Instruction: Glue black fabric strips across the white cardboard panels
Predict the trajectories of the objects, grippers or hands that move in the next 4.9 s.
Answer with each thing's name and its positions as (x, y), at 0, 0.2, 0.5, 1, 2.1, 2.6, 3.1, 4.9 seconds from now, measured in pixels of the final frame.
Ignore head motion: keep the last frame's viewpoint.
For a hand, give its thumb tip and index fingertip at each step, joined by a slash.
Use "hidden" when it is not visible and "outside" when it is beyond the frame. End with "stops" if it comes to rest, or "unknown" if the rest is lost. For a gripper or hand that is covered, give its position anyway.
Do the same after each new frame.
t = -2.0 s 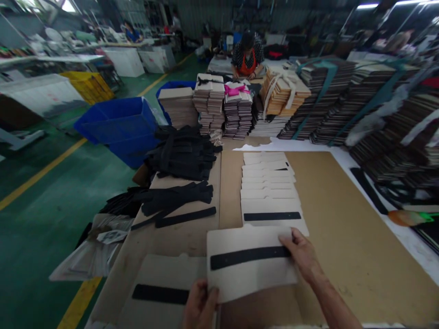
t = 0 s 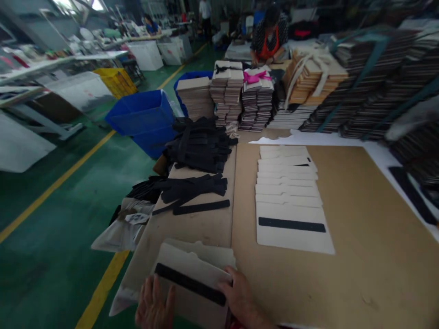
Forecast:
white cardboard panel with black strip: (191, 286) (234, 266) (295, 240) (292, 240) (295, 239) hidden hidden hidden
white cardboard panel with black strip: (206, 255) (206, 255) (206, 255) (206, 255) (193, 282) (296, 253) (298, 251) hidden
white cardboard panel with black strip: hidden hidden hidden hidden (221, 267) (221, 267) (221, 267) (306, 268)
right hand: (221, 284)/(219, 274) (260, 253)/(257, 247) (323, 226)/(318, 221) (309, 235)/(310, 226) (229, 280)/(225, 270) (327, 239)/(320, 232) (328, 236)/(328, 230) (322, 253)/(324, 245)

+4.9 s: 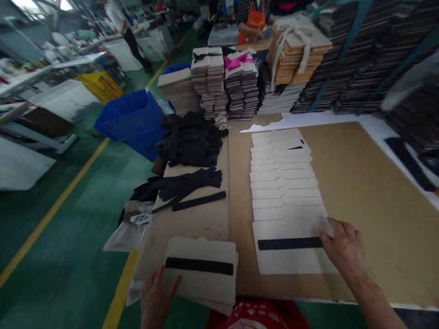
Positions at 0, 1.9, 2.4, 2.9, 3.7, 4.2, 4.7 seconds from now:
white cardboard panel with black strip: (294, 246) (307, 243) stops
white cardboard panel with black strip: (200, 270) (294, 259) (271, 267) (304, 236) stops
white cardboard panel with black strip: hidden hidden hidden (229, 277) (272, 279) (270, 280) (299, 267)
right hand: (315, 231)/(317, 222) (320, 242)/(320, 232) (303, 250)/(300, 240) (284, 256)/(262, 250) (311, 265)/(312, 257) (304, 265)/(310, 272) (341, 255)/(342, 259)

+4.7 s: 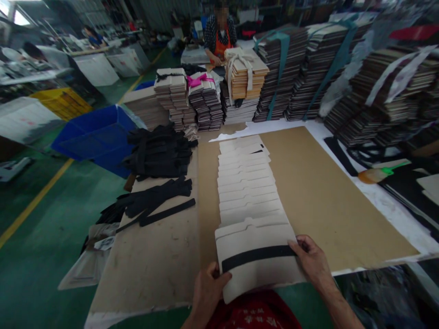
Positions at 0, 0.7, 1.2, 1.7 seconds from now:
white cardboard panel with black strip: (259, 260) (267, 263) (267, 266) (263, 265)
left hand: (226, 275)/(223, 278) (230, 280)/(225, 270) (229, 291)/(227, 280) (225, 249)/(219, 234)
right hand: (290, 241)/(294, 244) (300, 253)/(303, 246) (306, 266)/(311, 261) (290, 235)/(292, 223)

